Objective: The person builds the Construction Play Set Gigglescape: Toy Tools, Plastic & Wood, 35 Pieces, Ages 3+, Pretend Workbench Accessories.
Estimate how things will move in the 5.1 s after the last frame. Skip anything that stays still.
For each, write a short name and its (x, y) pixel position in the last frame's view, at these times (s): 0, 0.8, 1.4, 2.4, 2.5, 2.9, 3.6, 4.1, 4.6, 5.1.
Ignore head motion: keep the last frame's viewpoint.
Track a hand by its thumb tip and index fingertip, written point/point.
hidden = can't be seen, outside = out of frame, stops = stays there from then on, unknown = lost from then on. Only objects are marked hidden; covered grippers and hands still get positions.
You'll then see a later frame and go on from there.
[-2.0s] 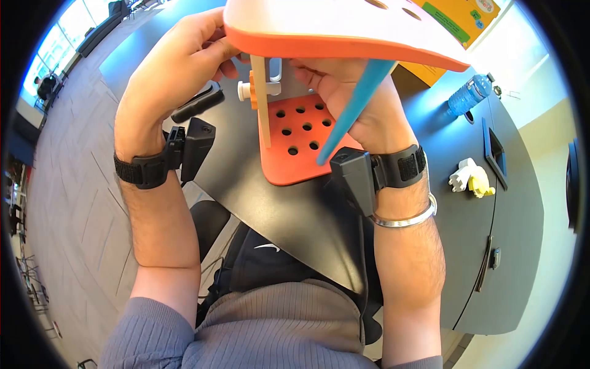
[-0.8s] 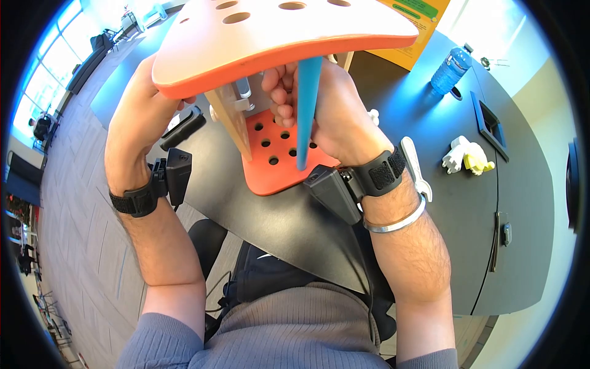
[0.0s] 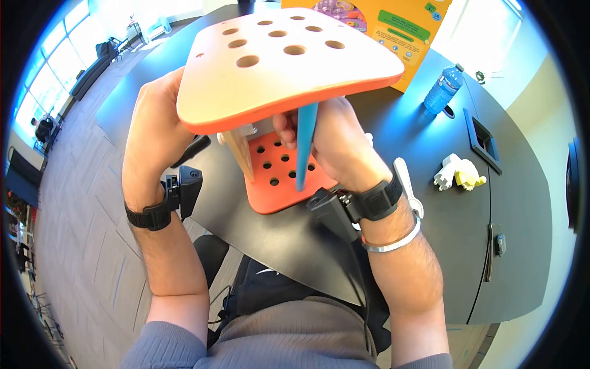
wooden toy workbench with orange ends: (272, 115) (259, 103) (281, 105) (281, 105) (282, 106) (285, 106) (279, 104) (280, 93) (295, 98) (306, 103)
left hand: (216, 96)/(211, 74) (230, 137)/(228, 89) (257, 115)/(264, 59) (258, 130)/(289, 85) (259, 130)/(290, 85) (263, 133)/(292, 87) (233, 88)/(219, 68) (252, 97)/(212, 90) (263, 122)/(230, 106) (258, 105)/(243, 104)
right hand: (294, 82)/(274, 104) (308, 184)/(311, 163) (241, 258)/(240, 243) (239, 272)/(235, 253) (239, 273)/(234, 254) (239, 276)/(239, 262) (240, 276)/(238, 265) (253, 256)/(253, 248) (252, 257)/(251, 250) (295, 196)/(312, 165)

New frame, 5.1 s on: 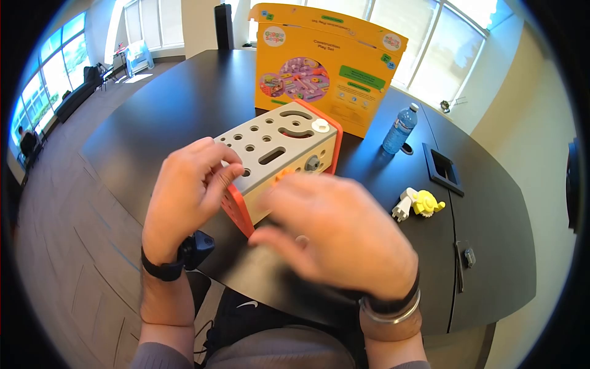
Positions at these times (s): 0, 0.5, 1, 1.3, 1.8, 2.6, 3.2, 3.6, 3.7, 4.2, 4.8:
wooden toy workbench with orange ends: (275, 159) (267, 165) (267, 165) (267, 165) (258, 162) (269, 163) (262, 157) (251, 159) (252, 165) (244, 182) (237, 185)
white plastic bolt: (326, 187) (325, 187) (274, 175) (213, 176) (199, 175) (205, 171) (205, 151) (177, 129) (175, 130) (170, 128) (184, 139)
left hand: (238, 164)/(227, 163) (185, 129)/(182, 138) (218, 172)/(206, 151) (218, 195)/(203, 162) (204, 183)/(189, 162) (195, 168)/(208, 145) (210, 158)/(204, 118) (172, 119)/(175, 100) (171, 117)/(176, 101) (157, 112)/(169, 112) (171, 122)/(190, 116)
right hand: (267, 231)/(277, 210) (327, 188)/(325, 180) (289, 178)/(289, 165) (242, 189)/(238, 170) (242, 202)/(243, 186) (252, 251)/(279, 236) (279, 227)/(300, 208) (314, 126)/(296, 142) (321, 115)/(297, 140) (311, 113)/(275, 136) (333, 108)/(287, 141)

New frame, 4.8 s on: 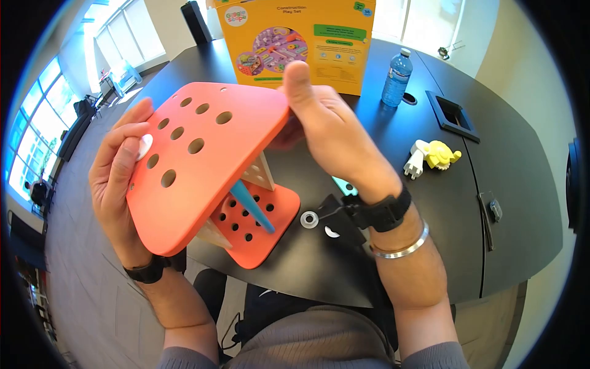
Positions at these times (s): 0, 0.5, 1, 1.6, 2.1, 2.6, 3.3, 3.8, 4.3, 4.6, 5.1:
wooden toy workbench with orange ends: (217, 175) (217, 171) (231, 159) (224, 154) (210, 143) (218, 141) (207, 142) (205, 141) (198, 148) (195, 147) (193, 147)
white plastic bolt: (143, 147) (146, 139) (152, 136) (151, 124) (146, 120) (160, 120) (162, 122) stops
white plastic nut: (332, 231) (332, 231) (332, 231) (324, 220) (248, 202) hidden hidden hidden hidden hidden hidden
left hand: (126, 135)/(144, 122) (132, 128)/(151, 121) (185, 205)/(155, 113) (181, 135)/(154, 99) (190, 139)/(150, 99) (222, 168)/(165, 97) (210, 156)/(162, 96) (209, 150)/(162, 98) (205, 154)/(162, 99) stops
right hand: (282, 65)/(253, 116) (363, 164)/(364, 154) (380, 154)/(380, 141) (335, 225)/(323, 211) (248, 211)/(241, 191) (182, 161)/(181, 130) (199, 133)/(197, 121) (198, 137)/(196, 119) (213, 141)/(197, 133) (207, 152)/(197, 140) (206, 144)/(203, 136)

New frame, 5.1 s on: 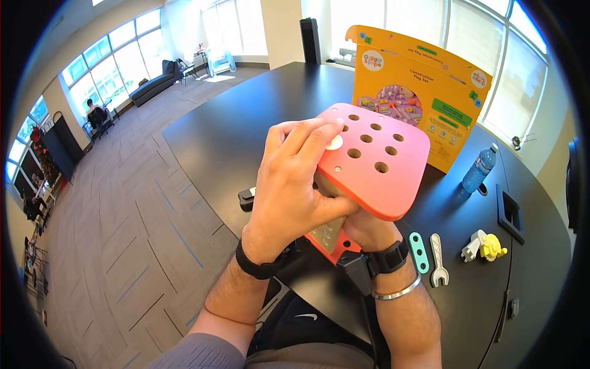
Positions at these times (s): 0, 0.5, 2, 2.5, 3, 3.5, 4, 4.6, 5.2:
wooden toy workbench with orange ends: (360, 180) (360, 180) (360, 179) (366, 177) (349, 174) (368, 195) (376, 215) (390, 219) (395, 220)
white plastic bolt: (334, 142) (336, 143) (373, 202) (346, 202) (294, 204) hidden hidden hidden hidden
yellow and white toy circular saw: (485, 246) (485, 246) (485, 246) (485, 246) (485, 246) (485, 246) (485, 246) (480, 244) (506, 210)
left hand: (351, 186)/(342, 124) (350, 187)/(343, 123) (348, 225)/(375, 163) (325, 208)/(351, 153) (272, 171)/(296, 165) (311, 180)/(304, 165) (309, 171)/(309, 167) (312, 169)/(312, 168) (324, 181)/(319, 173)
right hand: (342, 174)/(335, 163) (347, 175)/(338, 162) (394, 185)/(407, 153) (382, 193)/(408, 169) (328, 217)/(351, 200) (284, 252)/(301, 221) (464, 226)/(475, 221) (482, 263)/(493, 238) (516, 229)/(523, 215)

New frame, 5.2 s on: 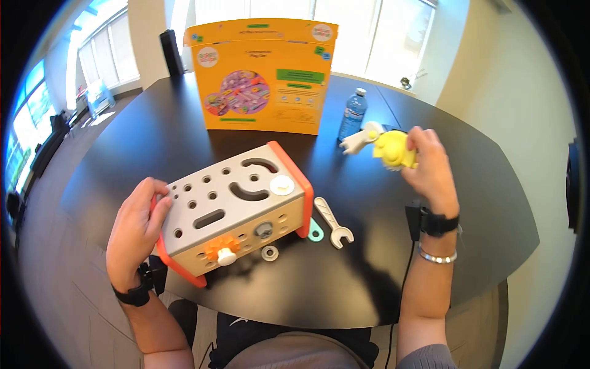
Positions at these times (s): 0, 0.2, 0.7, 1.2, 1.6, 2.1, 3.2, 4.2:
wooden toy workbench with orange ends: (235, 210) (219, 211) (219, 211) (219, 211) (228, 210) (231, 211) (231, 197) (230, 200)
yellow and white toy circular saw: (387, 147) (389, 140) (154, 291) (103, 193) (141, 182) (140, 186) (142, 166) (142, 166)
left hand: (166, 199)/(160, 193) (164, 204)/(155, 187) (195, 236)/(159, 197) (143, 172)/(144, 162) (169, 180)/(164, 169) (179, 184)/(165, 173) (174, 172)/(160, 162) (176, 172)/(161, 164)
right hand: (409, 161)/(411, 144) (423, 148)/(429, 136) (268, 302)/(283, 332) (250, 267)/(231, 252) (254, 260)/(236, 237) (251, 259)/(241, 241) (259, 257)/(260, 242) (271, 250)/(261, 239)

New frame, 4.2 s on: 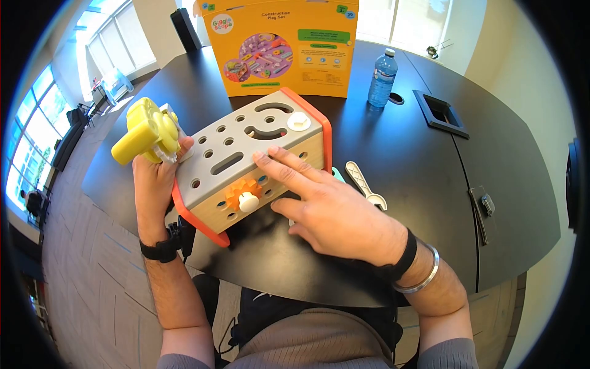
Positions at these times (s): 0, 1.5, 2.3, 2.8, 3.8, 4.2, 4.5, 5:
yellow and white toy circular saw: (151, 133) (179, 117) (189, 113) (186, 115) (185, 116) (183, 116) (171, 122) (162, 125)
teal three-hole strip: (337, 175) (287, 198) (204, 167) (210, 164) (216, 162) stops
left hand: (191, 138)/(176, 132) (184, 137)/(183, 133) (182, 135)/(184, 128) (183, 134)/(183, 128) (187, 136)/(184, 127) (185, 138)/(182, 119) (189, 136)/(185, 129) (189, 136)/(182, 130)
right hand: (297, 219)/(287, 206) (320, 209)/(310, 196) (226, 167)/(214, 155) (227, 166)/(218, 143) (277, 154)/(268, 121) (366, 182)/(365, 165) (367, 207)/(375, 187) (372, 207)/(372, 188)

